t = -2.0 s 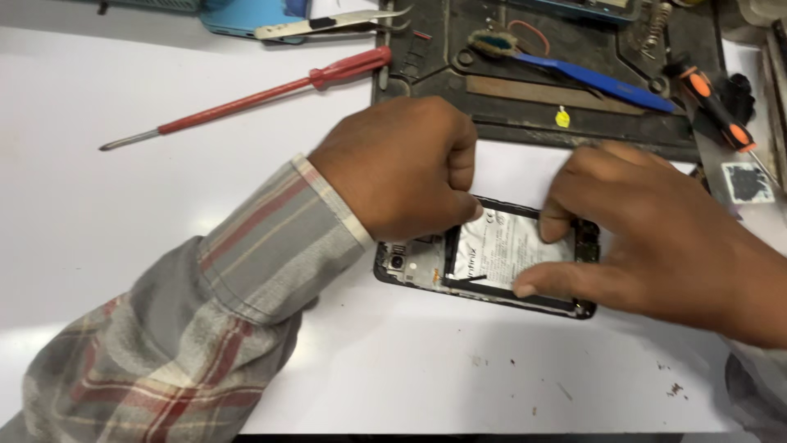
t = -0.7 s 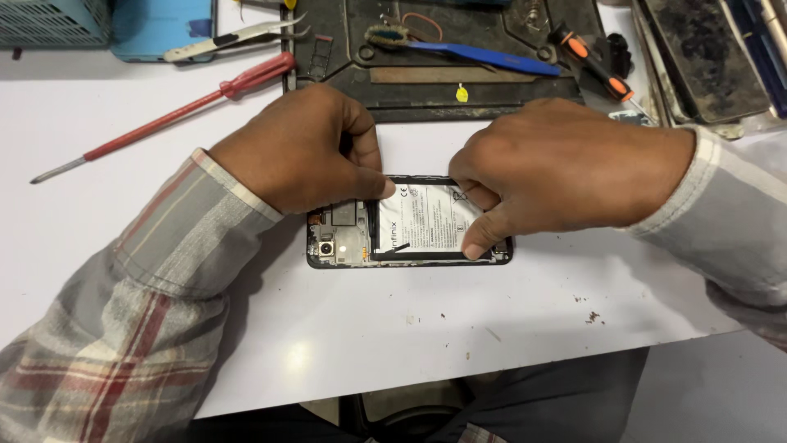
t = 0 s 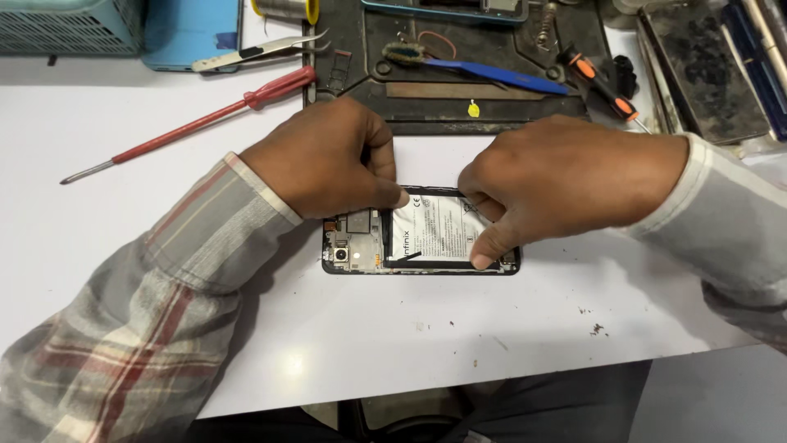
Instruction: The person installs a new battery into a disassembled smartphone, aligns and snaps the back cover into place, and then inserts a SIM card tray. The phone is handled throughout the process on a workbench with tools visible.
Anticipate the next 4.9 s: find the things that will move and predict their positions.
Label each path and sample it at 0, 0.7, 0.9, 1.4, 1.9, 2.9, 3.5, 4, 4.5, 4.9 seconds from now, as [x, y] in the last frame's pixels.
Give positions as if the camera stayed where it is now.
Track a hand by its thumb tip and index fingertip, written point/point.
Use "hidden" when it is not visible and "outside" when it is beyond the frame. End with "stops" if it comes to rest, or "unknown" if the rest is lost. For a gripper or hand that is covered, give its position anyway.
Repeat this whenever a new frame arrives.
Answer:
opened smartphone with silver battery: [422, 230] [416, 231] [406, 234] [425, 230] stops
left hand: [404, 206]/[376, 193] [392, 199]/[376, 190] [391, 199]/[378, 192] [399, 208]/[376, 200] [401, 205]/[374, 199] [404, 206]/[371, 200] [393, 179]/[384, 183] [385, 184]/[385, 183] stops
right hand: [480, 269]/[521, 224] [380, 303]/[467, 283] [383, 297]/[460, 282] [446, 237]/[495, 220] [480, 216]/[537, 194] [498, 263]/[549, 232] [443, 298]/[437, 216] [421, 301]/[416, 221] [415, 295]/[410, 216] [431, 267]/[412, 221]

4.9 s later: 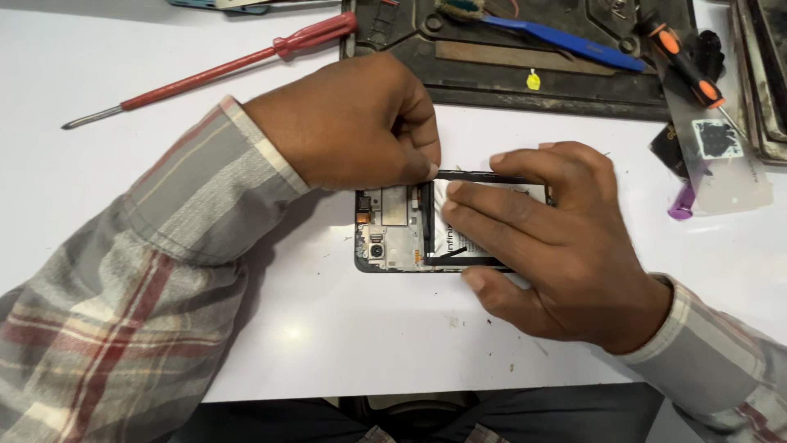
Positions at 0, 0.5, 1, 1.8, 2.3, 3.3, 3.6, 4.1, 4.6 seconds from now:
opened smartphone with silver battery: [462, 221] [462, 221] [464, 221] [465, 222] [465, 227] [466, 226] [468, 224] [472, 219] [452, 202]
left hand: [424, 169]/[419, 170] [429, 171]/[417, 170] [431, 173]/[414, 173] [426, 174]/[419, 176] [424, 233]/[416, 167] [404, 231]/[399, 205] [416, 217]/[409, 212] [429, 251]/[416, 250] [409, 179]/[399, 172]
right hand: [470, 264]/[452, 212] [509, 251]/[477, 231] [586, 251]/[580, 283] [590, 220]/[569, 224] [586, 220]/[564, 218] [541, 254]/[505, 237] [500, 279]/[449, 264] [509, 281]/[461, 251] [502, 257]/[452, 225]

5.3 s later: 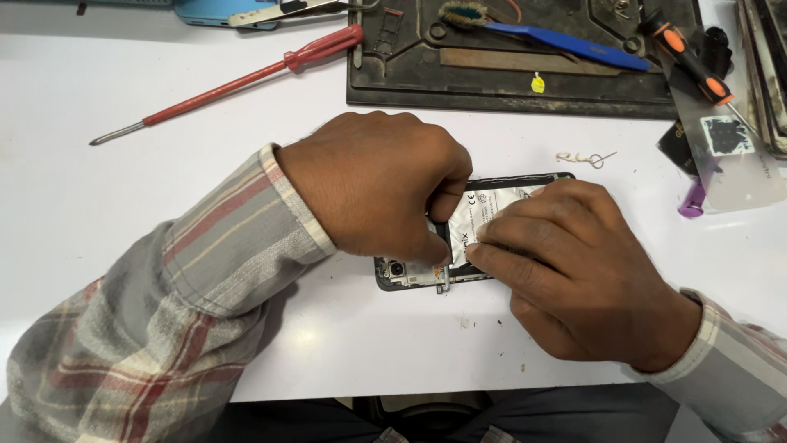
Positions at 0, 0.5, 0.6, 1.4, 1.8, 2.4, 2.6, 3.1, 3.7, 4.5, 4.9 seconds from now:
opened smartphone with silver battery: [476, 230] [473, 225] [471, 225] [449, 222] [444, 219] [442, 216] [441, 216] stops
left hand: [428, 260]/[418, 224] [424, 259]/[414, 220] [421, 258]/[411, 219] [400, 259]/[389, 219] [394, 255]/[390, 218] [395, 255]/[386, 213] [394, 258]/[384, 211] [393, 262]/[385, 211] stops
right hand: [523, 283]/[478, 253] [519, 273]/[473, 248] [518, 271]/[472, 247] [464, 292]/[428, 285] [457, 287]/[424, 283] [456, 281]/[421, 276] [454, 283]/[418, 276] [451, 287]/[416, 278] stops

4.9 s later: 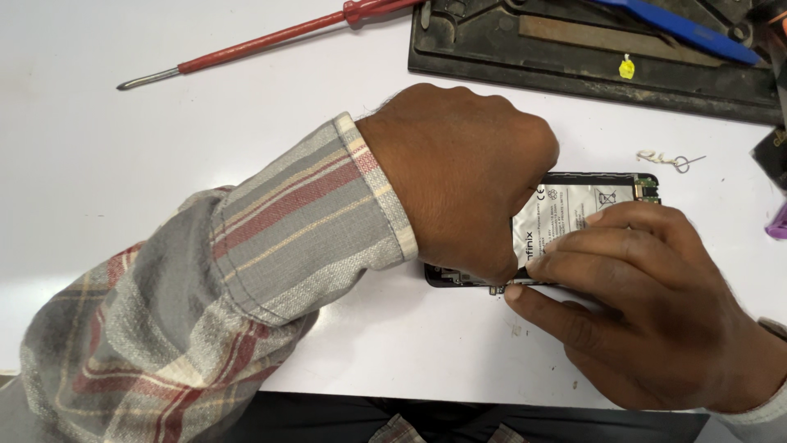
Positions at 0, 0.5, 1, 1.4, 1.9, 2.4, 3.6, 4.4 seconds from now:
opened smartphone with silver battery: [542, 230] [546, 235] [540, 230] [543, 231] [542, 236] [536, 234] [560, 243] [556, 238]
left hand: [482, 279]/[472, 217] [494, 226]/[484, 200] [491, 193]/[470, 180] [496, 185]/[473, 177] [497, 186]/[474, 174] [492, 182]/[469, 174] [510, 174]/[490, 177] [533, 186]/[478, 177]
right hand: [546, 312]/[512, 299] [603, 266]/[557, 259] [584, 260]/[546, 252] [600, 264]/[544, 229] [594, 269]/[537, 234] [587, 270]/[526, 236] [602, 295]/[560, 230] [612, 286]/[579, 236]

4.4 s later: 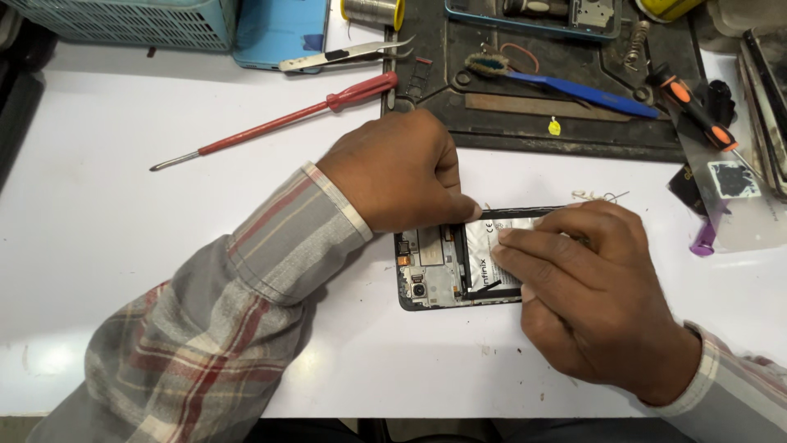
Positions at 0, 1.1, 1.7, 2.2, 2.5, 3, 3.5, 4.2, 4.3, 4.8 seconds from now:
opened smartphone with silver battery: [489, 256] [498, 257] [507, 258] [513, 255] [503, 246] [505, 251] [501, 247] [506, 252] [506, 252] [507, 230]
left hand: [470, 218]/[429, 214] [468, 220]/[422, 207] [485, 216]/[438, 209] [499, 304]/[491, 210] [471, 298]/[488, 202] [500, 235]/[470, 205] [488, 223]/[474, 200] [492, 166]/[481, 147] [486, 167]/[484, 144] [446, 248]/[472, 195]
right hand: [534, 289]/[503, 252] [542, 286]/[515, 258] [562, 271]/[544, 258] [629, 249]/[587, 236] [595, 256]/[567, 250] [626, 256]/[587, 245] [588, 261]/[563, 264] [557, 280]/[552, 224] [530, 299]/[535, 209] [516, 291]/[515, 179]

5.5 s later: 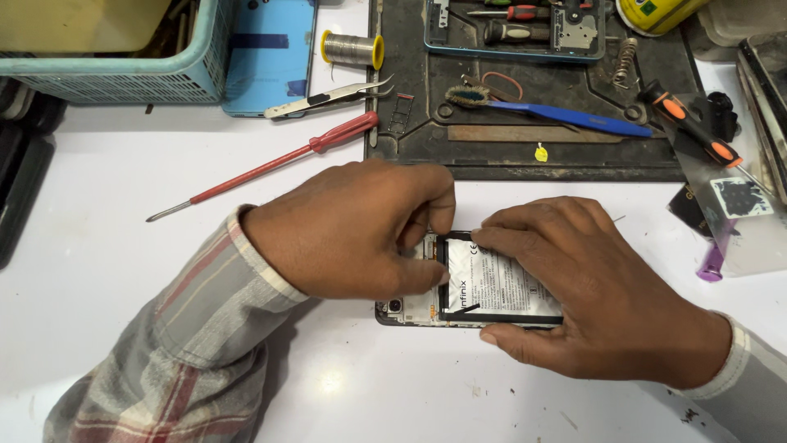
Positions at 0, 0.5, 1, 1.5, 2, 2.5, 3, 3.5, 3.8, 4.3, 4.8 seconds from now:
opened smartphone with silver battery: [473, 279] [473, 278] [473, 278] [472, 278] [475, 278] [477, 279] [474, 279] [458, 278] [455, 280] [450, 284] [439, 285]
left hand: [431, 277]/[425, 238] [433, 276]/[429, 233] [433, 284]/[427, 229] [434, 288]/[430, 229] [438, 275]/[430, 220] [416, 238]/[414, 226] [418, 248]/[406, 231] [405, 247]/[393, 234] [396, 243]/[390, 238] [381, 241]/[378, 237] [383, 234]/[379, 228]
right hand: [492, 341]/[484, 234] [494, 340]/[484, 234] [493, 340]/[484, 235] [492, 340]/[483, 235] [492, 341]/[483, 234] [495, 341]/[486, 236] [492, 339]/[482, 237] [483, 334]/[467, 235] [481, 335]/[467, 236] [484, 331]/[469, 235] [471, 332]/[465, 241]

